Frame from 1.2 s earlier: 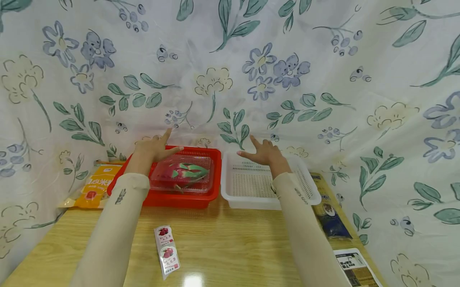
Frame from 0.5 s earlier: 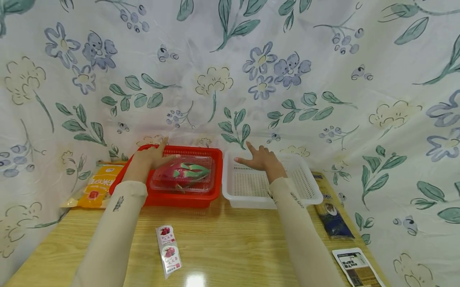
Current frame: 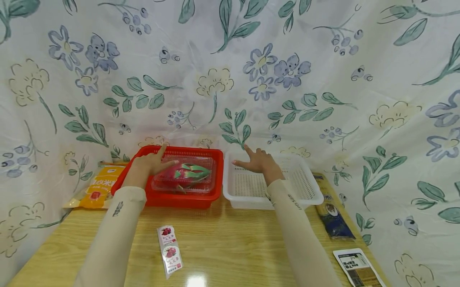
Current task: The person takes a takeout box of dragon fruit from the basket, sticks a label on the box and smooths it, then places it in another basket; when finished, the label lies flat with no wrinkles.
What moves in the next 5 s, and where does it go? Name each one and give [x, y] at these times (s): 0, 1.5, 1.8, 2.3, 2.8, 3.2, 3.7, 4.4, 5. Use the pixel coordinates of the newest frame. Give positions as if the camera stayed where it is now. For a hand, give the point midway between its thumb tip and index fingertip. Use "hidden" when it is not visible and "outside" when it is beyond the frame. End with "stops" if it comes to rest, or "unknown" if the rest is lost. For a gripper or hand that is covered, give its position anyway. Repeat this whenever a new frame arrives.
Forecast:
left hand: [167, 154] [135, 168] [128, 171] [121, 177] stops
right hand: [235, 153] [228, 163] [226, 165] [220, 166] [211, 168] [204, 170] [203, 173] [202, 177] [195, 179]

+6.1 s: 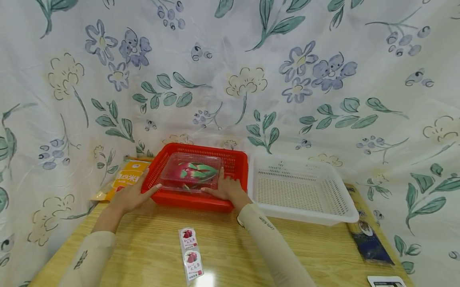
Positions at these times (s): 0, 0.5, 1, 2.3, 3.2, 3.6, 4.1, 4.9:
right hand: [208, 178] [205, 179] [205, 178] [204, 170] [204, 168] [205, 166] [206, 165] [210, 164]

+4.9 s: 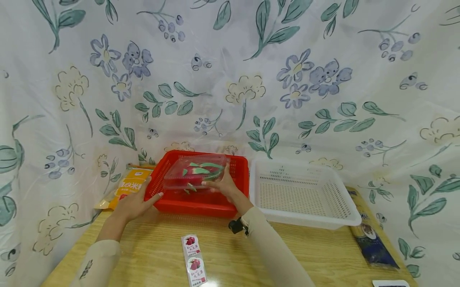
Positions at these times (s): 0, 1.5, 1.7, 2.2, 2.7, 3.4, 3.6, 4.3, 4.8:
clear takeout box with dragon fruit: [193, 172] [195, 171] [195, 171] [197, 170] [195, 171] [196, 171] [197, 171] [204, 174] [207, 177]
left hand: [151, 186] [164, 173] [167, 172] [173, 167] [170, 168] [169, 170] [170, 170] [176, 174] [179, 177]
right hand: [211, 169] [216, 171] [216, 170] [217, 169] [213, 170] [218, 173] [219, 172] [224, 175] [228, 177]

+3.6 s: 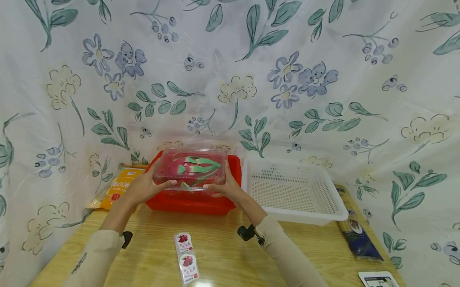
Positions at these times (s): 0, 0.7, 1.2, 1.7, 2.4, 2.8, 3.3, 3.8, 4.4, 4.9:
clear takeout box with dragon fruit: [190, 170] [196, 172] [200, 175] [203, 176] [206, 183] [207, 187] [212, 192] [217, 197] [221, 204] [226, 211]
left hand: [163, 169] [169, 173] [172, 175] [174, 176] [178, 182] [178, 186] [183, 190] [188, 197] [192, 204] [196, 210]
right hand: [211, 170] [216, 173] [220, 175] [222, 176] [228, 184] [229, 189] [235, 194] [241, 201] [247, 208] [253, 216]

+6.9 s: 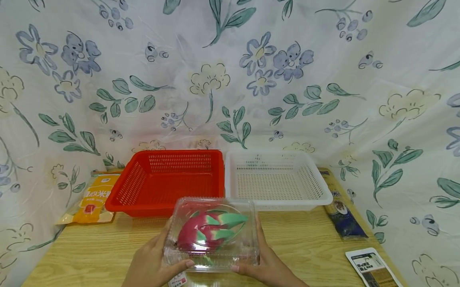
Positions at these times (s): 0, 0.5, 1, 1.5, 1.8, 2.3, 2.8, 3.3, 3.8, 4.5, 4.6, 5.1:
clear takeout box with dragon fruit: [212, 234] [213, 237] [213, 241] [215, 244] [216, 244] [218, 245] [220, 245] [222, 246] [224, 245] stops
left hand: [178, 237] [179, 240] [179, 245] [180, 249] [181, 250] [184, 251] [187, 251] [189, 251] [190, 251] stops
right hand: [241, 234] [242, 237] [242, 240] [243, 243] [243, 243] [246, 244] [248, 244] stops

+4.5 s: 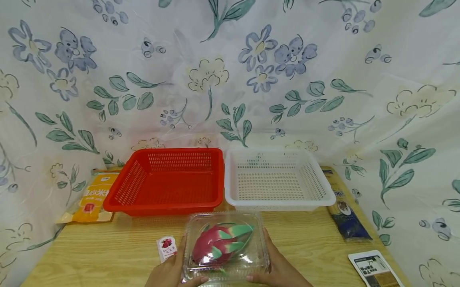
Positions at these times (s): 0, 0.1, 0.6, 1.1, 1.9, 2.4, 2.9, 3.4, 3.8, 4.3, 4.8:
strip of dragon fruit labels: [168, 252] [168, 252] [168, 252] [168, 252] [168, 252] [162, 266] [160, 266] [157, 263] [155, 267] [156, 254] [131, 238]
left hand: [191, 255] [190, 255] [190, 254] [186, 258] [159, 250] [158, 254] [157, 255] [159, 254] [163, 255] [162, 251] [156, 237]
right hand: [249, 245] [249, 245] [249, 245] [250, 246] [250, 246] [250, 247] [252, 248] [252, 248] [252, 250] [253, 250] [265, 232]

